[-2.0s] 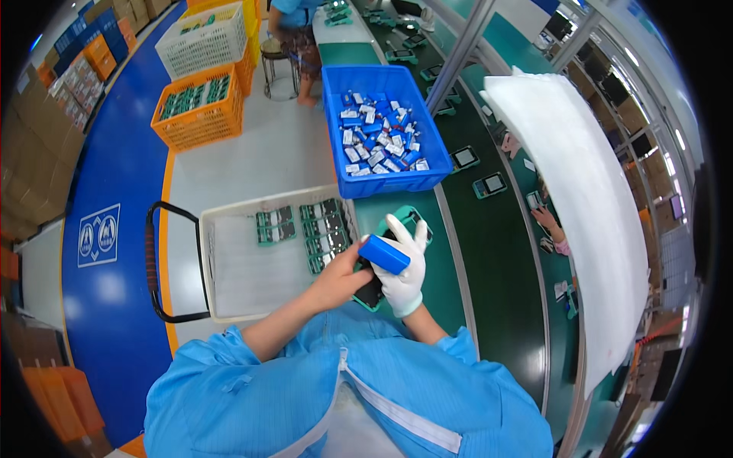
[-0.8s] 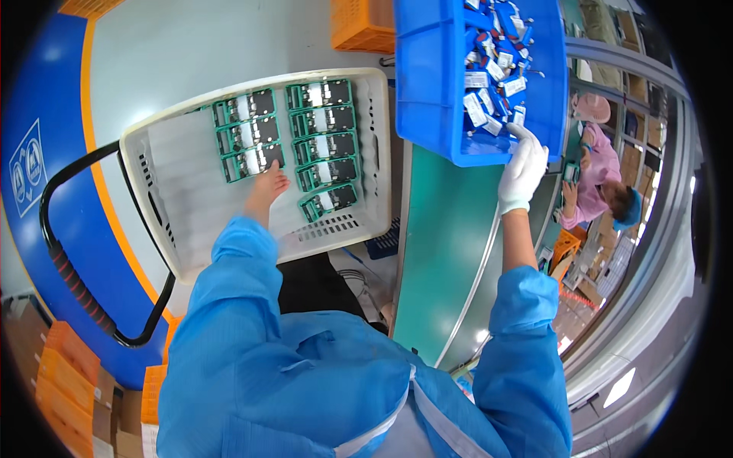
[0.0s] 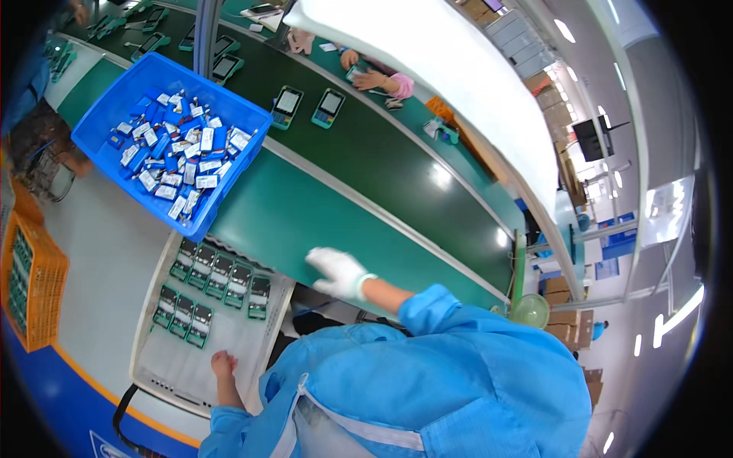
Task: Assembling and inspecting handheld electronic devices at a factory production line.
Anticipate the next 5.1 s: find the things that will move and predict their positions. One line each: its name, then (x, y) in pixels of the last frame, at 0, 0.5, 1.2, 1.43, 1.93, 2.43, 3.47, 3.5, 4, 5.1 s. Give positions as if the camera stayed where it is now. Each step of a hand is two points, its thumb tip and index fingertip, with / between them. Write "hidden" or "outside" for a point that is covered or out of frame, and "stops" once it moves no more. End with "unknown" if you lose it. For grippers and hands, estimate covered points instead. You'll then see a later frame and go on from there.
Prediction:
green handheld terminal: (328, 108) (328, 108) (358, 144) (344, 206) (347, 254) (333, 323) (219, 336) stops
green handheld terminal: (286, 106) (286, 106) (286, 106) (286, 106) (286, 106) (286, 106) (286, 106) (286, 106) (286, 106) (303, 223)
blue battery pack: hidden hidden (339, 157) (313, 224) (337, 242) (333, 252) hidden hidden hidden hidden
left hand: (223, 351)/(224, 351) (254, 385)/(256, 386) (261, 342)/(262, 342) (311, 269)/(315, 271) (329, 274)/(309, 240) (300, 290)/(286, 272) (235, 321)/(242, 319) (236, 318)/(244, 319) (249, 371)/(252, 372) (307, 253)/(285, 242)
right hand: (320, 281)/(312, 256) (345, 131)/(369, 123) (366, 148)/(353, 145) (345, 211)/(323, 214) (320, 260)/(317, 215) (316, 273)/(292, 276) (347, 201)/(343, 201) (354, 203)/(350, 203) (335, 142)/(361, 125) (312, 248)/(318, 190)

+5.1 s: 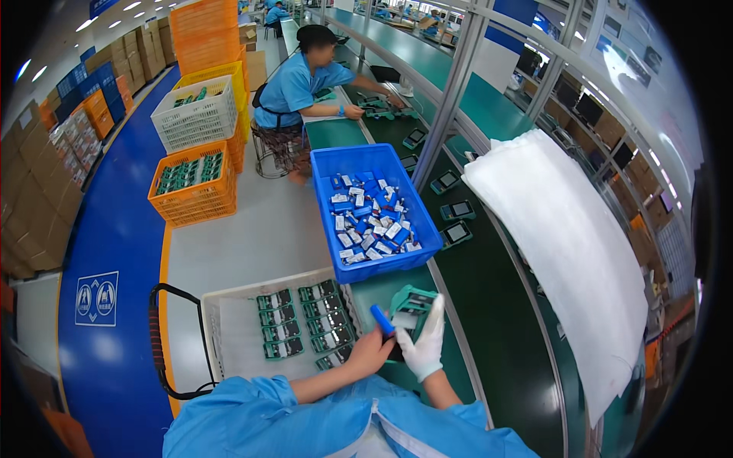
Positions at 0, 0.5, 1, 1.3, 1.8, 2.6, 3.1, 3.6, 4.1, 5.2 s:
green handheld terminal: (408, 321) (384, 329) (376, 359) (301, 343) (274, 379) (285, 366) stops
green handheld terminal: (455, 235) (455, 235) (455, 235) (455, 235) (455, 235) (455, 235) (471, 250) (485, 283) (396, 348) (382, 398)
blue battery pack: (383, 319) (395, 330) (425, 332) hidden hidden hidden hidden hidden hidden hidden
blue battery pack: hidden hidden hidden hidden hidden hidden hidden (465, 291) (377, 339) (411, 367)
left hand: (393, 338)/(388, 322) (370, 347)/(377, 303) (367, 352)/(372, 345) (293, 352)/(299, 349) (286, 383)/(290, 380) (273, 378)/(275, 382) (263, 406)/(264, 406) (273, 390)/(275, 391) (391, 347)/(403, 350) (388, 371)/(387, 334)
right hand: (399, 331)/(430, 299) (371, 338)/(384, 307) (407, 329)/(388, 322) (411, 244)/(387, 253) (391, 291)/(393, 286) (447, 360)/(461, 352) (457, 255)/(484, 257) (476, 295)/(476, 292) (416, 363)/(406, 326) (398, 354)/(419, 329)

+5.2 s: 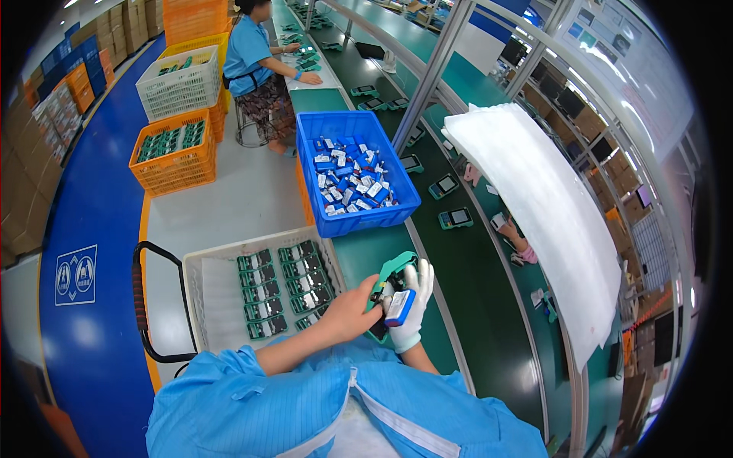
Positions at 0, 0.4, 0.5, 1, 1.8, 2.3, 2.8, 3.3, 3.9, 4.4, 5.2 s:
green handheld terminal: (389, 292) (409, 302) (410, 302) (423, 301) (317, 257) (223, 270) (215, 278) (212, 272) stops
green handheld terminal: (456, 218) (456, 218) (456, 218) (456, 218) (456, 218) (456, 218) (456, 218) (456, 218) (456, 218) (478, 264) (380, 255)
blue battery pack: (399, 307) (393, 303) (395, 306) (409, 325) (342, 258) hidden hidden hidden hidden hidden hidden
left hand: (377, 310)/(374, 274) (381, 320)/(386, 289) (386, 320)/(387, 286) (384, 325)/(384, 298) (328, 277)/(327, 268) (236, 290)/(239, 289) (228, 287)/(237, 289) (221, 288)/(224, 295) (245, 327)/(246, 330) (234, 365)/(234, 369) (375, 265)/(386, 267)
right hand: (385, 294)/(405, 268) (385, 309)/(388, 293) (386, 307)/(391, 287) (395, 304)/(401, 285) (327, 263)/(321, 249) (366, 163)/(365, 168) (370, 205)/(372, 206) (358, 208)/(363, 209) (417, 216)/(436, 212) (464, 256)/(490, 258) (381, 290)/(383, 245)

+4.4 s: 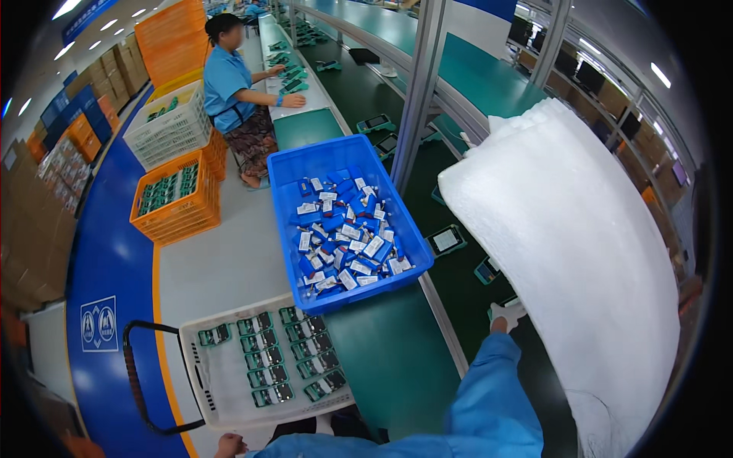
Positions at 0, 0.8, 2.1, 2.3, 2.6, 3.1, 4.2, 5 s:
green handheld terminal: (507, 309) (346, 386) (333, 435) (325, 429) (271, 387) (205, 388) (214, 354) (214, 354)
green handheld terminal: (487, 270) (487, 270) (487, 270) (487, 270) (487, 270) (487, 270) (487, 270) (509, 331)
blue battery pack: hidden (323, 363) (343, 410) (373, 391) (374, 310) hidden hidden hidden
left hand: (239, 435)/(240, 438) (357, 377)/(374, 370) (337, 411)/(345, 404) (325, 404)/(335, 398) (265, 394)/(271, 384) (227, 394)/(230, 394) (243, 383)/(244, 386) (252, 404)/(253, 406)
right hand: (490, 302)/(522, 300) (351, 430)/(361, 361) (332, 400)/(327, 393) (357, 380)/(324, 387) (358, 299)/(323, 313) (358, 270)/(367, 268) (322, 298)/(337, 271) (523, 324)/(513, 318)

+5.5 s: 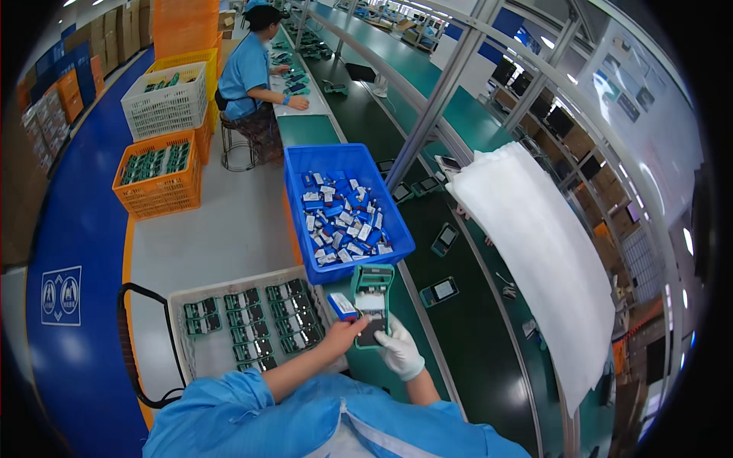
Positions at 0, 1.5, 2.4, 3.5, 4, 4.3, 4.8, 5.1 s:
green handheld terminal: (371, 305) (378, 340) (217, 360) (206, 346) stops
green handheld terminal: (439, 292) (439, 292) (439, 292) (439, 292) (443, 319) (390, 335) (352, 329) (348, 339)
blue battery pack: (341, 306) (384, 335) hidden hidden hidden hidden hidden hidden
blue battery pack: hidden hidden hidden hidden (427, 327) (358, 338) (367, 328) (360, 333)
left hand: (365, 320)/(367, 319) (361, 348)/(352, 312) (223, 366)/(226, 365) (232, 384)/(226, 378) (310, 363)/(309, 363) (372, 345)/(380, 346) (340, 343)/(344, 313) (336, 351)/(332, 315)
right hand: (378, 333)/(376, 310) (369, 330)/(361, 319) (375, 246)/(378, 245) (432, 301)/(455, 292) (449, 320)/(451, 305) (398, 342)/(394, 306) (339, 341)/(350, 307) (336, 345)/(342, 323)

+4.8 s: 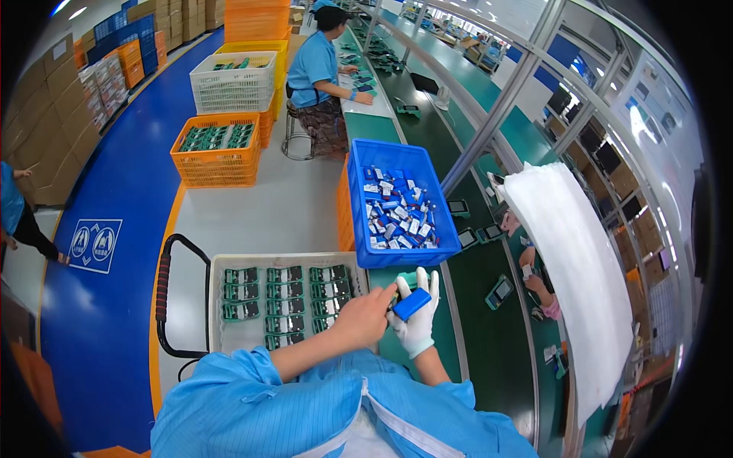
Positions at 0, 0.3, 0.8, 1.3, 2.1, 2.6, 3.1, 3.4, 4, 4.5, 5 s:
green handheld terminal: (401, 298) (395, 306) (391, 317) (395, 318) (259, 310) (239, 340) (239, 335) (240, 328) stops
green handheld terminal: (499, 292) (499, 292) (499, 292) (499, 292) (499, 292) (499, 292) (499, 292) (499, 292) (508, 330) (464, 325) (398, 304)
blue battery pack: (411, 303) (405, 305) (399, 321) (401, 320) (437, 225) hidden hidden hidden hidden hidden hidden
blue battery pack: hidden hidden hidden hidden hidden hidden hidden hidden hidden (443, 322) (385, 302)
left hand: (384, 314)/(393, 286) (377, 322)/(381, 288) (383, 329)/(379, 311) (381, 330)/(379, 310) (264, 320)/(269, 322) (248, 345)/(253, 346) (248, 344)/(249, 354) (242, 338)/(240, 343) (283, 363)/(281, 364) (378, 336)/(378, 340) (385, 320)/(386, 301)
right hand: (384, 311)/(400, 281) (381, 313)/(390, 294) (383, 318)/(382, 305) (389, 315)/(386, 303) (432, 229)/(426, 231) (418, 244)/(415, 245) (413, 250)/(413, 248) (400, 265)/(413, 248) (497, 332)/(512, 337) (470, 348)/(452, 327) (400, 323)/(428, 296)

